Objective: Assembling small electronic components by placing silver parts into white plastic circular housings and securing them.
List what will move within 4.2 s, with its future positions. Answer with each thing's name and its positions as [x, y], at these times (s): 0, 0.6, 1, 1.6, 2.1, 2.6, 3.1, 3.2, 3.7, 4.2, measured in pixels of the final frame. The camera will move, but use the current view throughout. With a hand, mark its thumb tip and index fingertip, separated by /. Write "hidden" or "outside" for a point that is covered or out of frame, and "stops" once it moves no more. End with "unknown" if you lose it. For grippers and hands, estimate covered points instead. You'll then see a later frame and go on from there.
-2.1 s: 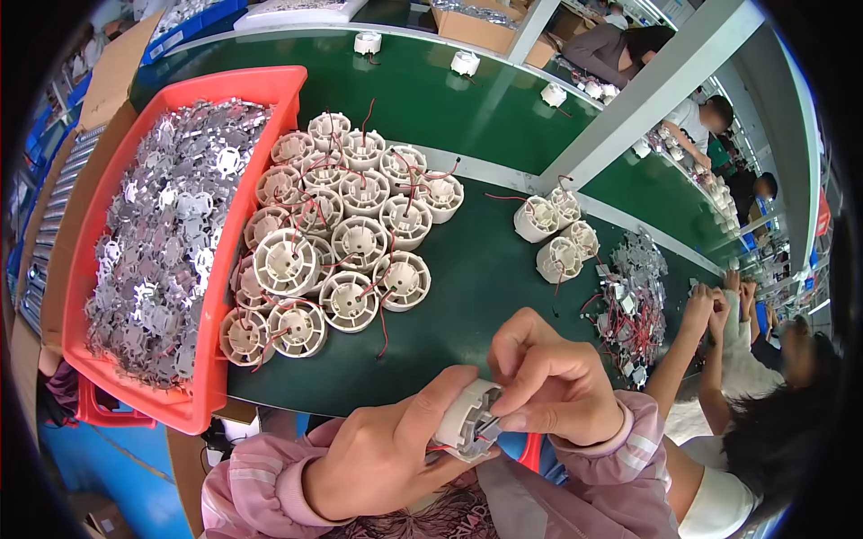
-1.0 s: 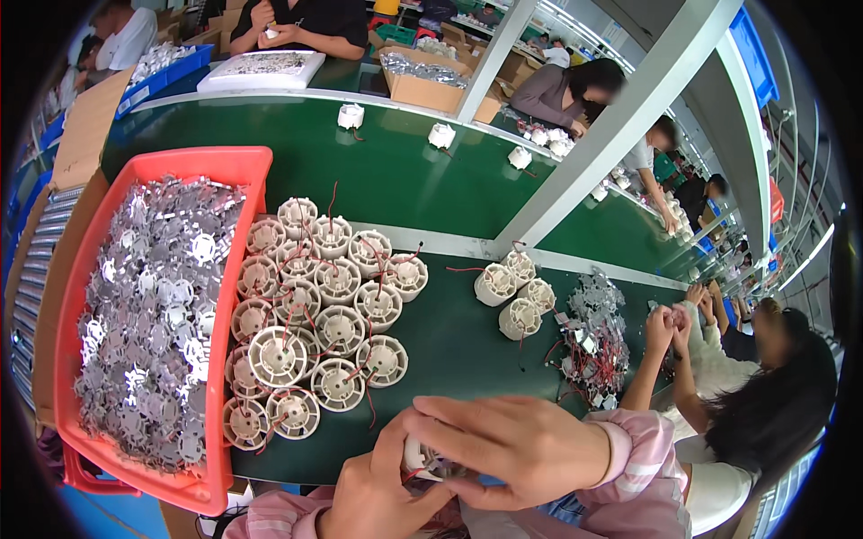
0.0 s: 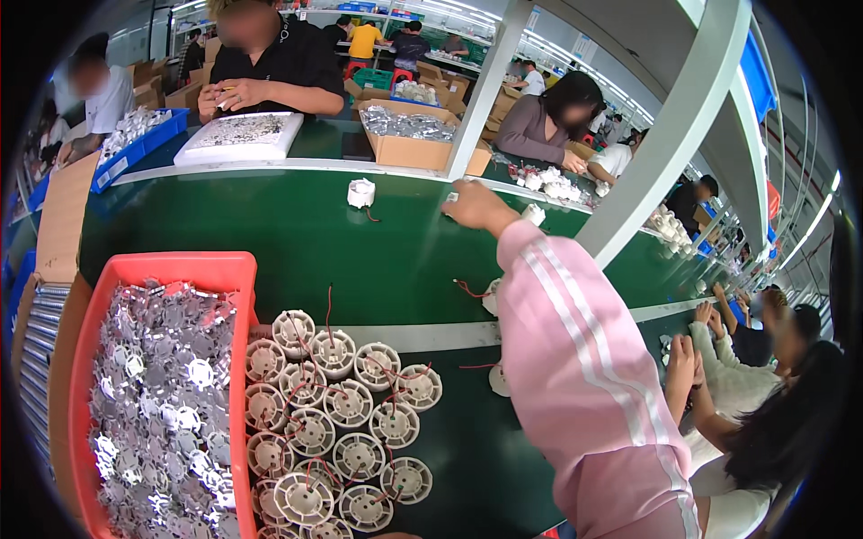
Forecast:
white circular housing with wires: [453, 203] [383, 224] [397, 300] outside [468, 534] [485, 525] [481, 513] stops
white circular housing with wires: [360, 193] [363, 205] [375, 264] [501, 472] [475, 424] stops
silver plate with square battery: hidden hidden hidden hidden hidden hidden hidden hidden [596, 406] outside
left hand: outside outside outside/[404, 538] outside/[456, 538] [481, 538]/[455, 504] outside/[452, 532] [449, 538]/[448, 533] outside/[447, 533] outside/[472, 536] outside/[550, 537]
right hand: [437, 213]/[448, 194] [361, 220]/[352, 189] [373, 299]/[354, 253] [479, 481]/[498, 436] [468, 452]/[489, 399] outside/[474, 501] [488, 528]/[488, 483] [520, 518]/[523, 480] [600, 413]/[607, 394] outside

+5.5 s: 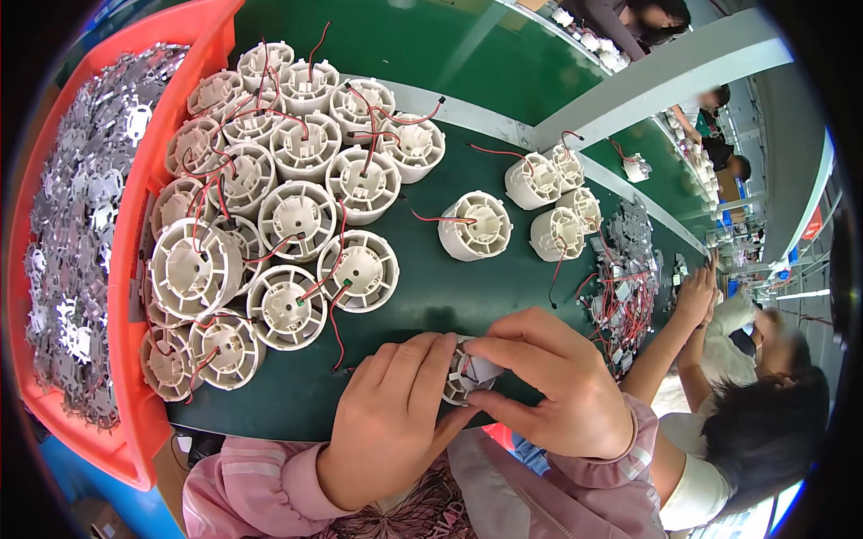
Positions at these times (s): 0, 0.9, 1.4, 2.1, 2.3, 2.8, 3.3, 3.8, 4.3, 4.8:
white circular housing with wires: [467, 372] [468, 375] [470, 374] [467, 372] [465, 375] [463, 378] [456, 378] [455, 368] [461, 354] [461, 355]
silver plate with square battery: [472, 369] [478, 376] [484, 383] [473, 392] [471, 393] [468, 396] [463, 399] [464, 379] [479, 361] [472, 361]
left hand: [462, 409]/[448, 335] [461, 418]/[455, 345] [468, 416]/[460, 340] [462, 416]/[453, 341] [457, 416]/[448, 338] [448, 422]/[442, 339] [443, 419]/[440, 341] [438, 401]/[438, 337] [426, 385]/[425, 358] [423, 387]/[427, 359]
right hand: [480, 401]/[474, 350] [483, 421]/[475, 372] [506, 391]/[487, 366] [471, 386]/[466, 338] [477, 384]/[464, 340] [486, 360]/[449, 342] [457, 383]/[437, 331] [468, 389]/[439, 333] [482, 381]/[462, 319] [477, 361]/[462, 317]

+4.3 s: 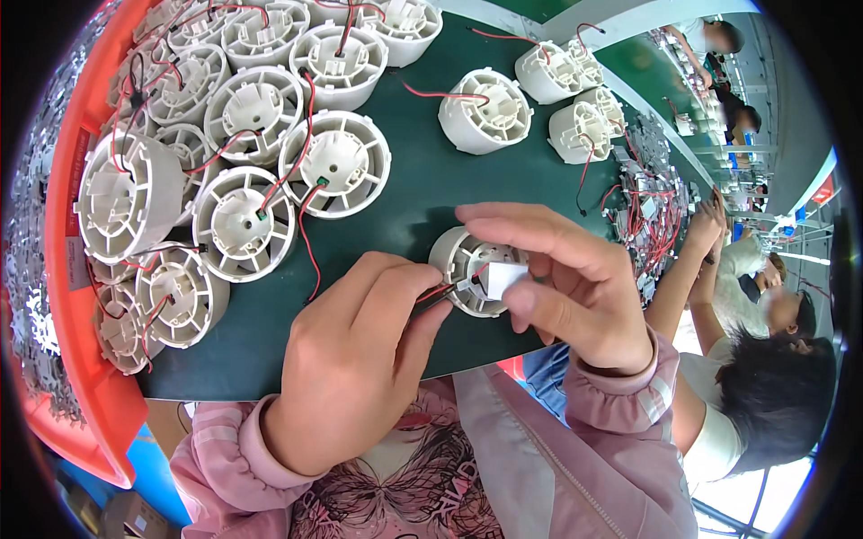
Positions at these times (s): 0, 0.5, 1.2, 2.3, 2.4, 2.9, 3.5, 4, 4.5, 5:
white circular housing with wires: [477, 271] [474, 272] [538, 346] [522, 502] [513, 469] [509, 454] [570, 422] outside hidden hidden
silver plate with square battery: [499, 279] [490, 279] [559, 334] [488, 400] [485, 385] [473, 359] [486, 322] hidden hidden hidden
left hand: [434, 312]/[431, 278] [430, 316]/[434, 280] [408, 397]/[418, 369] [482, 454]/[500, 357] [461, 413]/[470, 316] [425, 369]/[430, 282] [445, 347]/[423, 247] [379, 334]/[378, 308] [349, 362]/[339, 370] [323, 345]/[302, 344]
right hand: [505, 305]/[475, 226] [497, 279]/[474, 224] [494, 414]/[493, 286] [517, 425]/[494, 420] [519, 401]/[499, 397] [490, 383]/[476, 296] [478, 374]/[450, 233] outside outside unknown

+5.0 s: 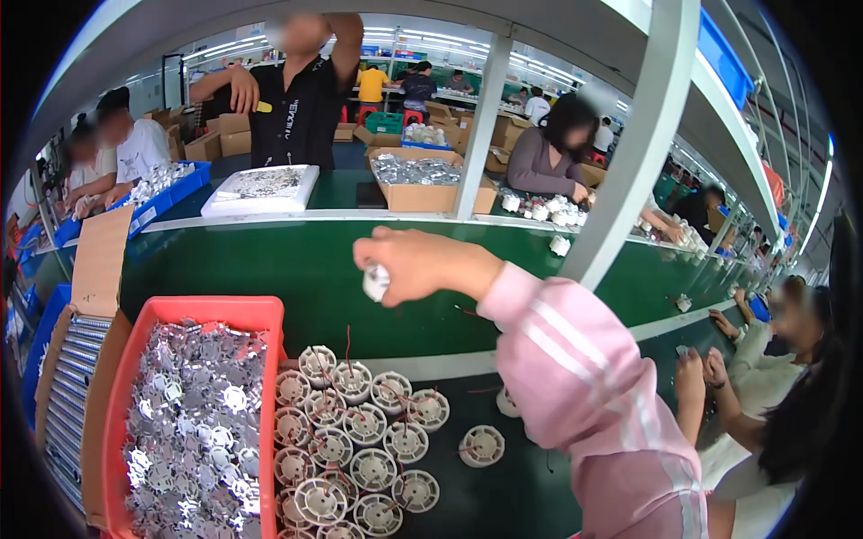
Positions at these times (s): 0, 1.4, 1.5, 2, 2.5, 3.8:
white circular housing with wires: [376, 282] outside [495, 527] [503, 524] stops
silver plate with square battery: hidden hidden hidden hidden [581, 444] outside
left hand: outside outside outside outside/[467, 529] outside/[477, 537] outside
right hand: [390, 301]/[367, 268] outside/[485, 538] outside/[483, 522] [592, 444]/[584, 432] [600, 432]/[601, 418] outside

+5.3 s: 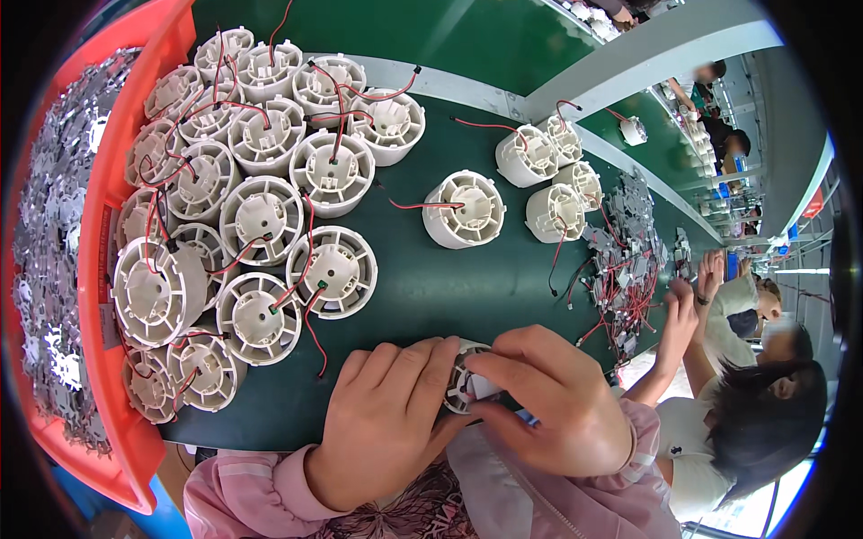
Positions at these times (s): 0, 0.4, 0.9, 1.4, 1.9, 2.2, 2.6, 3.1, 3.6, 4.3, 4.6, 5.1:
white circular housing with wires: [462, 209] [462, 209] [462, 209] [462, 209] [462, 209] [462, 209] [462, 209] [462, 209] [462, 209] [462, 209] [462, 209] [450, 330]
white circular housing with wires: [471, 376] [472, 376] [469, 380] [456, 369] [498, 462] [494, 458] [458, 448] [468, 463] [463, 448] [489, 3] [471, 28] [517, 46]
silver plate with square battery: [476, 381] [482, 378] [474, 395] [470, 371] [525, 453] [515, 455] [466, 442] [478, 461] [487, 452] outside [515, 13] [525, 40]
left hand: [461, 415]/[452, 340] [468, 415]/[458, 340] [449, 419]/[451, 343] [428, 401]/[419, 367] [439, 495]/[407, 498] [466, 466]/[445, 413] [455, 465]/[480, 422] [461, 488]/[494, 423] [468, 487]/[451, 396] [405, 387]/[405, 375] [410, 386]/[410, 375] [417, 391]/[433, 350]
right hand: [485, 416]/[473, 369] [498, 410]/[484, 365] [473, 390]/[450, 338] [462, 408]/[435, 336] [486, 510]/[467, 430] [472, 518]/[465, 422] [512, 513]/[478, 332] [522, 490]/[412, 385] [470, 517]/[440, 442] [478, 19]/outside [462, 28]/outside [461, 350]/[423, 271]

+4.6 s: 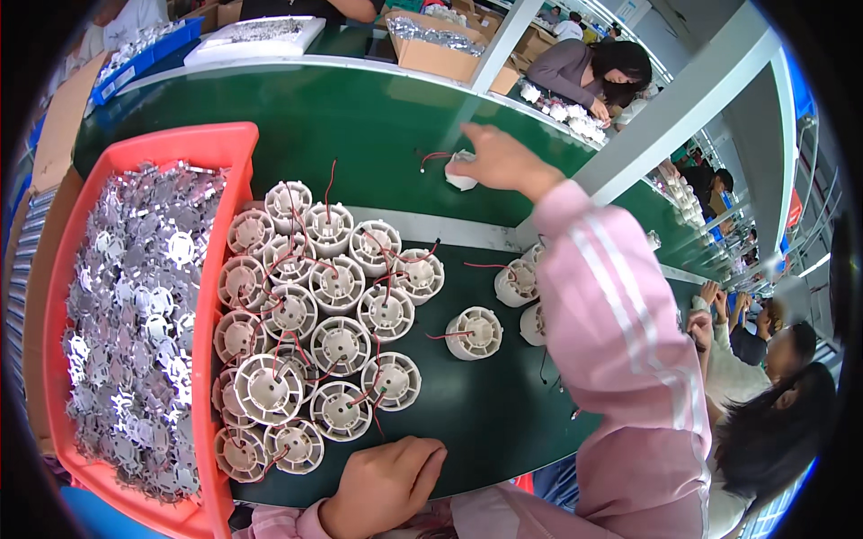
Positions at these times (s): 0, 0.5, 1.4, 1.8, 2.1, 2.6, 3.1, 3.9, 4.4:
white circular housing with wires: [473, 333] [464, 416] [462, 441] [462, 441] [462, 441] [462, 441] [462, 441] [465, 441] [470, 446]
white circular housing with wires: [462, 170] [499, 180] [499, 180] [499, 180] [499, 180] [499, 180] [499, 180] hidden hidden
silver plate with square battery: [493, 162] [504, 176] [504, 176] [504, 176] [504, 176] [504, 176] hidden hidden hidden
silver plate with square battery: hidden hidden hidden hidden [575, 391] [492, 471] [475, 461] [469, 443] [475, 450]
left hand: [438, 457]/[438, 449] [444, 457]/[453, 427] [419, 475]/[421, 464] [466, 491]/[476, 472] [512, 502]/[523, 474] [449, 497]/[460, 477] [441, 487]/[448, 471] [448, 477]/[452, 440] [470, 475]/[457, 418]
right hand: [456, 175]/[464, 137] [474, 431]/[443, 377] [548, 409]/[555, 383] [579, 345]/[581, 331] [571, 406]/[579, 381] [489, 494]/[490, 465] [468, 484]/[492, 455] [486, 464]/[474, 429] [496, 465]/[477, 434]

